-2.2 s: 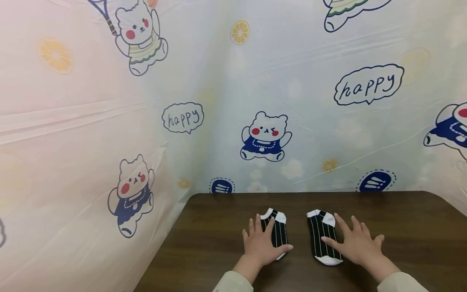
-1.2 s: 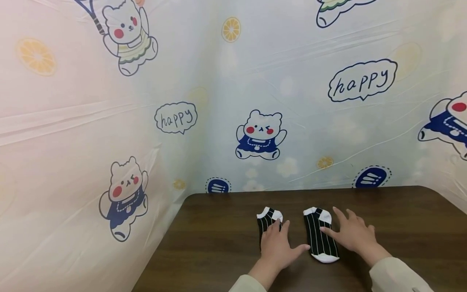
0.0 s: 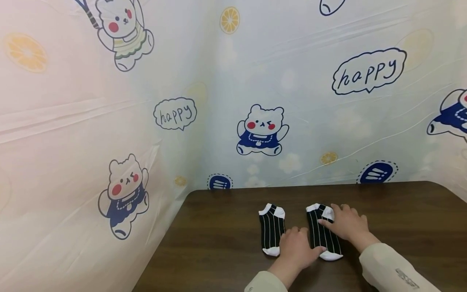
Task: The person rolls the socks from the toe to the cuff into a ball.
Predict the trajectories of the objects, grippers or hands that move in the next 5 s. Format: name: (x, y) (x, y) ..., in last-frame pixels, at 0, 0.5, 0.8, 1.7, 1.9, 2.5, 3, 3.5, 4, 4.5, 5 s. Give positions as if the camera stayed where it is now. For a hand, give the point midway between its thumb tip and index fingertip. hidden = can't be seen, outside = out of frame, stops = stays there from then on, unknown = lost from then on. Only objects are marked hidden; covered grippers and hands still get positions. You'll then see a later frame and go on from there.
black pinstriped sock with white toe: (323, 232) (323, 232) (323, 232) (323, 233) (323, 232) (323, 233) (323, 233) (320, 231) (314, 228) (307, 225) (297, 223)
left hand: (310, 241) (310, 246) (309, 250) (308, 250) (309, 252) (312, 254) (310, 254) (306, 251) (300, 251) (291, 247) (280, 246)
right hand: (320, 215) (323, 214) (324, 214) (324, 217) (324, 217) (324, 219) (325, 217) (323, 213) (318, 210) (311, 207) (301, 205)

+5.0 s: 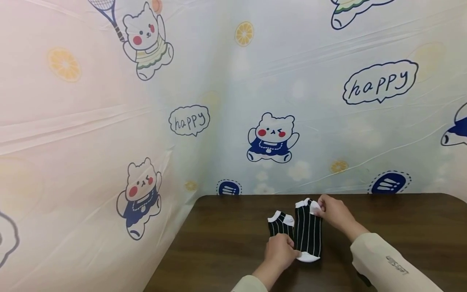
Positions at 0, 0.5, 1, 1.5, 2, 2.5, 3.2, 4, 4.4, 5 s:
black pinstriped sock with white toe: (307, 230) (299, 229) (291, 228) (285, 228) (281, 228) (281, 231) (281, 234) stops
left hand: (291, 252) (282, 251) (274, 251) (271, 251) (266, 251) (266, 253) (268, 254) (268, 251) (266, 249) (268, 253)
right hand: (312, 212) (302, 210) (293, 209) (287, 208) (282, 210) (281, 212) (282, 218) (285, 219) (285, 217) (288, 220)

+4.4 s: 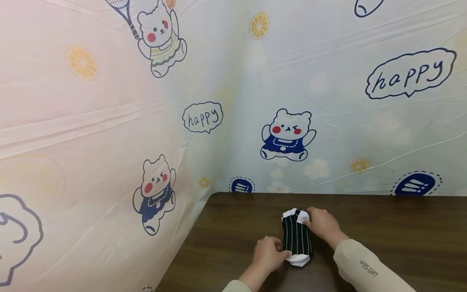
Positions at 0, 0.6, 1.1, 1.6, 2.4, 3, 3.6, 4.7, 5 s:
left hand: (280, 250) (282, 254) (284, 262) (286, 265) (286, 264) (287, 261) (290, 265) stops
right hand: (300, 217) (303, 220) (306, 225) (305, 233) (305, 248) (305, 255) (302, 262) (302, 269) (306, 270)

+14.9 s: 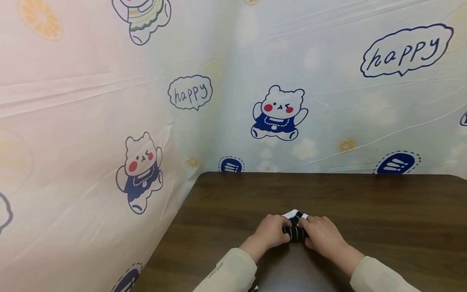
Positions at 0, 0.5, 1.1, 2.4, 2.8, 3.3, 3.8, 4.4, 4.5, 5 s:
black pinstriped sock with white toe: (295, 229) (295, 230) (296, 232) (297, 232) (296, 230) (298, 234) (299, 235) (301, 238) stops
black pinstriped sock with white toe: (295, 230) (295, 231) (296, 233) (297, 233) (296, 231) (298, 234) (299, 235) (301, 239) stops

